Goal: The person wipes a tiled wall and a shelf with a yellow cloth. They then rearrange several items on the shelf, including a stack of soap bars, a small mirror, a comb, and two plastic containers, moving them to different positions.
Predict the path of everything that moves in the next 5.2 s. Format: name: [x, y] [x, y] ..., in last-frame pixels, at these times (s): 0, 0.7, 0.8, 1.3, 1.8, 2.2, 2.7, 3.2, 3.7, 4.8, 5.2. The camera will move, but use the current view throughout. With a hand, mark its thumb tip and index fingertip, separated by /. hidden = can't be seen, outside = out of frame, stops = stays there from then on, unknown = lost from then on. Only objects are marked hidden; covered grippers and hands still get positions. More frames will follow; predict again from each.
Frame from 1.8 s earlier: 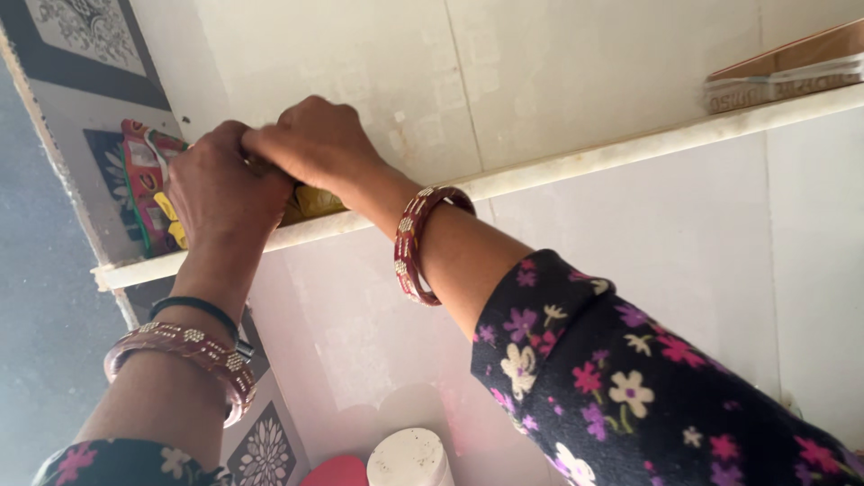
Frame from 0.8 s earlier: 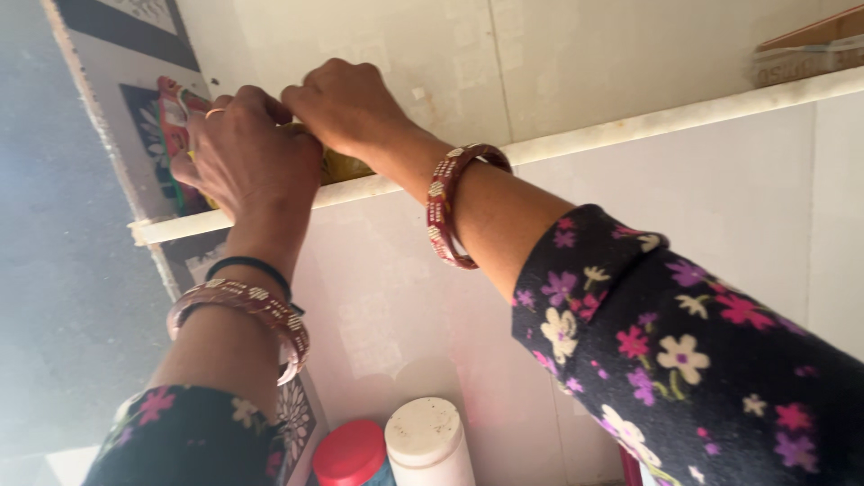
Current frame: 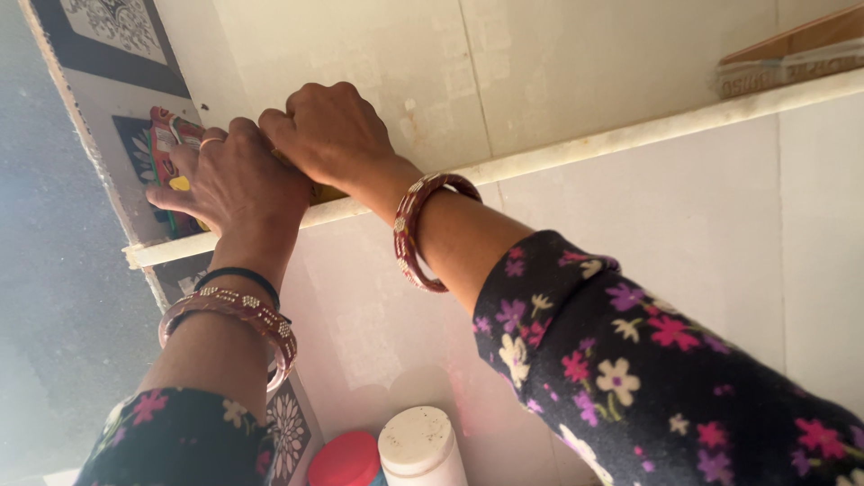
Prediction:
Oswal soap pack in brown-printed wrapper: [797, 61] [797, 61] [797, 61] [856, 17] outside [724, 40] [779, 21] outside outside [367, 67] [360, 65]
left hand: [299, 164]/[263, 150] [399, 149]/[386, 131] [447, 148]/[429, 126] [625, 94]/[610, 97] [617, 105]/[615, 94] [643, 83]/[641, 75] [693, 64]/[662, 31] [685, 61]/[648, 1] [687, 50]/outside [351, 59]/[305, 70] [369, 81]/[303, 72]
right hand: [268, 116]/[300, 149] [489, 107]/[507, 116] [510, 104]/[521, 109] [657, 60]/[674, 32] [697, 82]/[713, 42] [696, 81]/[723, 16] [831, 75]/[743, 17] outside [833, 17]/outside [384, 56]/[413, 73] [391, 42]/[444, 89]

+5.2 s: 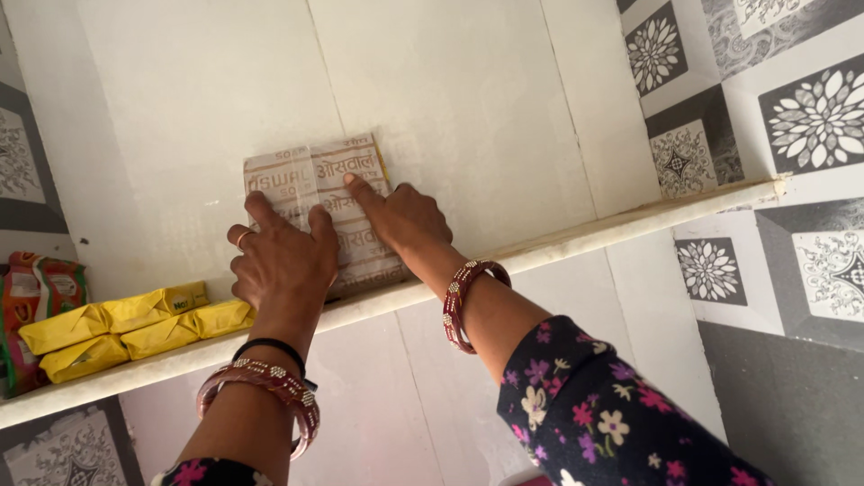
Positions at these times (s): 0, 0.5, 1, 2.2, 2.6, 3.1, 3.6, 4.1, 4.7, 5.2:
Oswal soap pack in brown-printed wrapper: [324, 209] [324, 216] [330, 225] [327, 221] [317, 229] [338, 234] [329, 228] [336, 232] [329, 234] [338, 234]
left hand: [323, 213]/[255, 202] [345, 215]/[262, 204] [337, 228]/[292, 191] [378, 259]/[327, 193] [396, 282]/[334, 201] [399, 229]/[344, 171] [260, 228]/[208, 216] [355, 293]/[281, 237] [358, 291]/[294, 228] [376, 287]/[290, 221]
right hand: [345, 181]/[390, 217] [348, 199]/[402, 200] [341, 212]/[368, 172] [351, 228]/[346, 221] [358, 223]/[364, 187] [409, 155]/[435, 136] [387, 217]/[404, 211] [357, 269]/[405, 230] [356, 245]/[388, 239] [370, 226]/[400, 233]

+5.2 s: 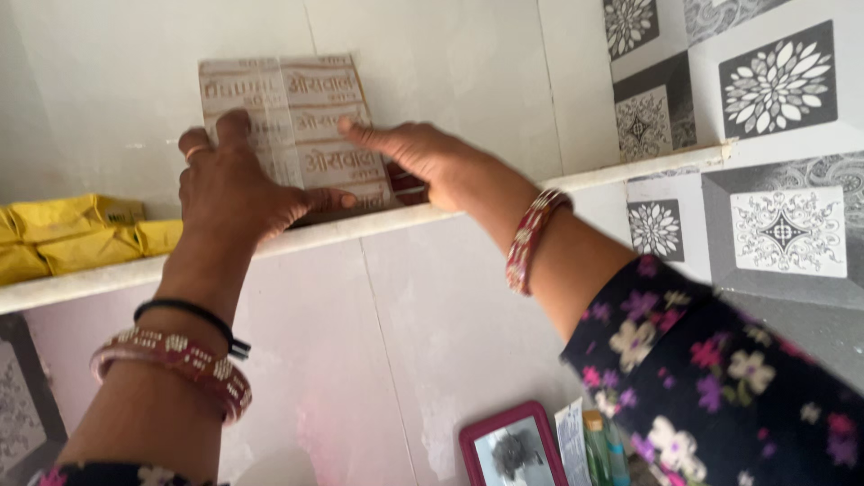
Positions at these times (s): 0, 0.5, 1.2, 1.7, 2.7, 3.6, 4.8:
left hand: [342, 208]/[234, 116] [356, 218]/[237, 121] [360, 215]/[233, 107] [349, 215]/[234, 108] [373, 194]/[315, 146] [628, 430]/[609, 384] [633, 484]/[629, 452]
right hand: [342, 128]/[370, 154] [351, 133]/[369, 153] [351, 139]/[371, 158] [351, 149]/[366, 158] [377, 149]/[379, 142] [605, 376]/[597, 384] [638, 438]/[628, 420]

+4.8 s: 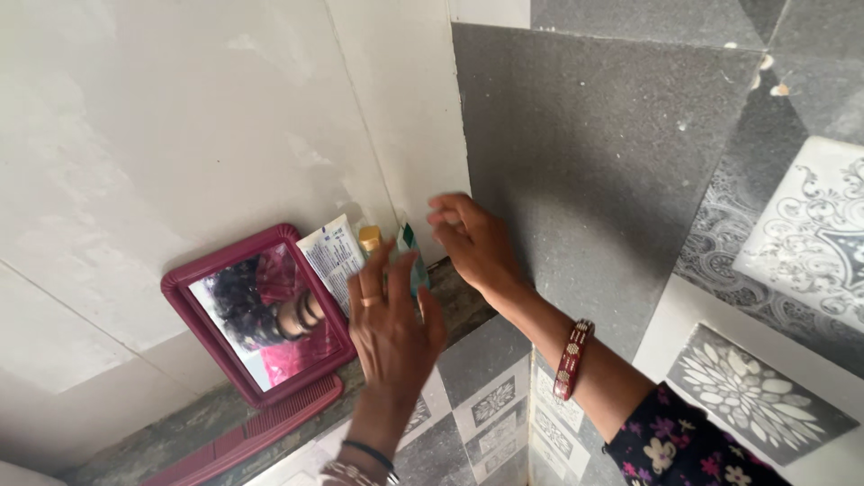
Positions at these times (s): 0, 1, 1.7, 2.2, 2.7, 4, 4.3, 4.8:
small blue tube: [413, 259] [417, 247] [436, 234] [470, 223] [463, 216] [460, 220] [468, 214] [469, 214]
left hand: [416, 290]/[409, 255] [421, 310]/[414, 306] [416, 308]/[402, 297] [417, 311]/[406, 302] [410, 308]/[404, 303] [409, 311]/[406, 302] [409, 311]/[405, 301] [404, 304]/[404, 297]
right hand: [439, 226]/[433, 204] [421, 280]/[430, 233] [428, 261]/[444, 235] [466, 254]/[481, 215] [477, 246]/[484, 213] [452, 248]/[475, 232] [454, 246]/[484, 236] [455, 246]/[481, 239]

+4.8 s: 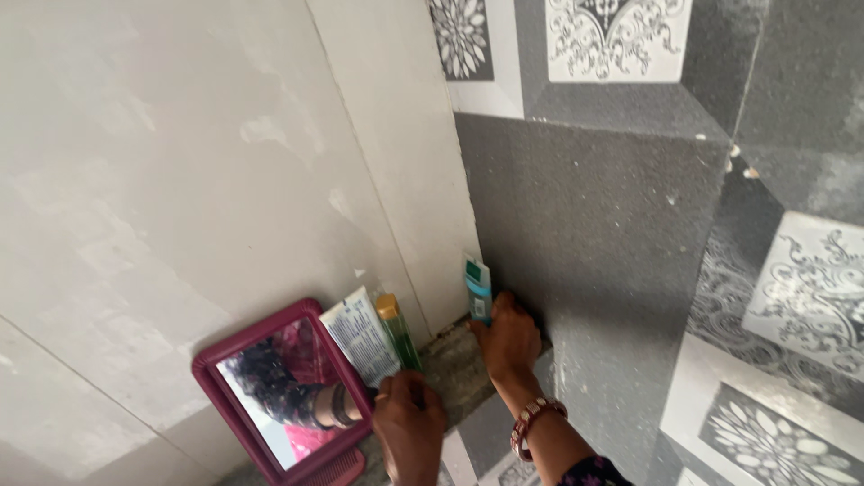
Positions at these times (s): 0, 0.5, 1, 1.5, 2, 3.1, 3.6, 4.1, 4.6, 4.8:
small blue tube: [479, 290] [492, 284] [513, 292] [514, 292] [511, 299] [504, 303] stops
green bottle with gold cap: [398, 332] [398, 332] [398, 332] [398, 332] [398, 332] [465, 299] [462, 296] [464, 300] [466, 313] [466, 313]
left hand: [421, 388]/[420, 380] [413, 384]/[403, 374] [416, 389]/[408, 379] [413, 387]/[410, 376] [413, 392]/[386, 368] [405, 396]/[398, 385] [404, 397]/[398, 385] [402, 400]/[398, 387] [397, 399]/[378, 387] [394, 399]/[374, 387]
right hand: [468, 323]/[494, 313] [464, 310]/[492, 302] [473, 316]/[487, 302] [474, 317]/[494, 312] [479, 327]/[502, 313] [456, 334]/[473, 324] [456, 330]/[475, 320] [452, 346]/[484, 322] [395, 384]/[405, 367] [395, 380]/[394, 353]

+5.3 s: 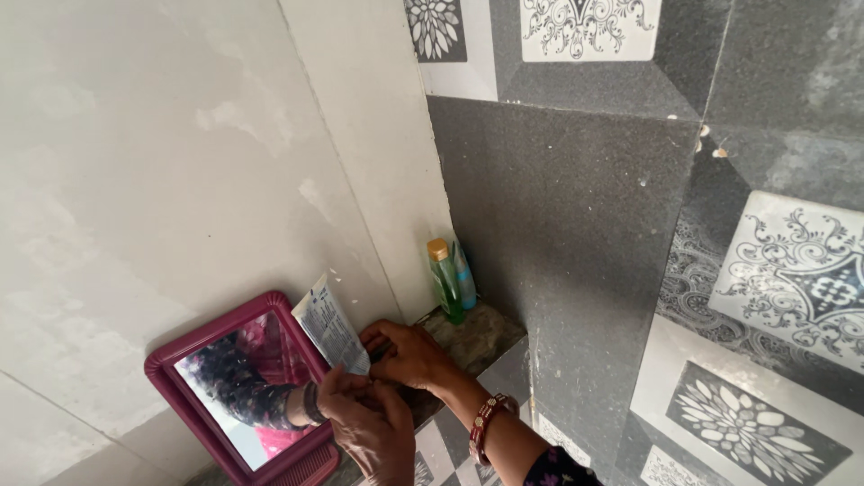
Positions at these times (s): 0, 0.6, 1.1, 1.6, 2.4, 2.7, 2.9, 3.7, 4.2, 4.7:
white tube with blue print: [332, 325] [434, 287] [411, 293] [415, 282] [413, 318] stops
small mirror with magenta frame: [247, 387] [247, 387] [247, 387] [247, 387] [247, 387] [249, 401] [255, 398] [356, 366] stops
left hand: [378, 385]/[337, 368] [382, 393]/[326, 371] [384, 396]/[343, 373] [383, 382]/[370, 361] [258, 414]/[244, 404] [248, 440]/[182, 441] [261, 447]/[200, 437] [341, 422]/[306, 396] [347, 424]/[306, 401] [347, 424]/[315, 401]
right hand: [368, 375]/[361, 343] [423, 333]/[426, 331] [420, 330]/[436, 336] [411, 325]/[439, 311] [397, 348]/[406, 365] [319, 422]/[335, 400] [328, 433]/[346, 420] [418, 382]/[424, 349] [413, 389]/[413, 367] [394, 401]/[395, 379]

